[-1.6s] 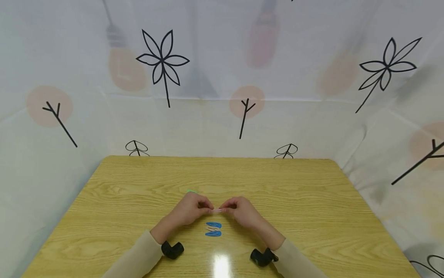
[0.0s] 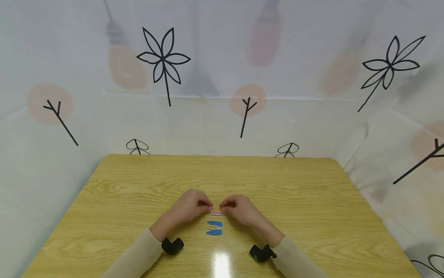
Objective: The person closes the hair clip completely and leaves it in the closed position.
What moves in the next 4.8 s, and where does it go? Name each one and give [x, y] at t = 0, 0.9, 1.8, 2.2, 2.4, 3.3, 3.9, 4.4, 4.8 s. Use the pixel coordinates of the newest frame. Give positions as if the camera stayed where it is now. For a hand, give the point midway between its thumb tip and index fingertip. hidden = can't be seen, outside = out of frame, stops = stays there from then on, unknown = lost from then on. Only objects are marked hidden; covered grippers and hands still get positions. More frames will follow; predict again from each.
purple hair clip: hidden [199, 201] [202, 206] [201, 204] [201, 202] [205, 201] [209, 202] [210, 204] [212, 207]
left hand: [218, 209] [205, 199] [204, 204] [203, 202] [204, 201] [207, 203] [211, 205] [212, 207] [213, 210]
right hand: [227, 209] [212, 204] [208, 207] [208, 206] [208, 205] [216, 203] [219, 202] [221, 206] [222, 207]

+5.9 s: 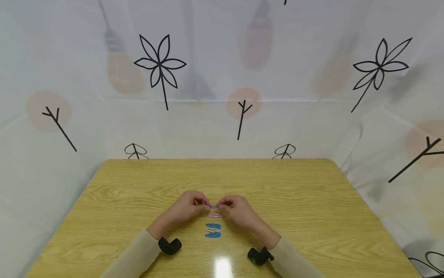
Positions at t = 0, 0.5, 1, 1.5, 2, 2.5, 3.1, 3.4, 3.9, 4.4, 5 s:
left hand: [216, 208] [219, 211] [219, 209] [219, 210] [219, 210] [219, 210] [218, 206] [215, 202] [199, 189] [195, 191] [197, 194]
right hand: [224, 208] [225, 210] [225, 209] [226, 210] [226, 210] [227, 209] [227, 204] [222, 203] [216, 194] [206, 196] [205, 196]

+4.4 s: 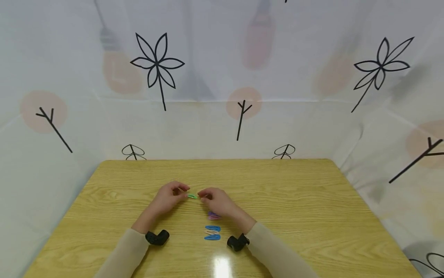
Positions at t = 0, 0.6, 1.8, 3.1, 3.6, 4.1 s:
green hair clip: [191, 196] [190, 196] [193, 198] [195, 193] [199, 192] [206, 192]
left hand: [194, 193] [195, 196] [195, 197] [198, 193] [203, 193] [209, 194]
right hand: [205, 197] [204, 198] [203, 199] [203, 193] [207, 193] [217, 191]

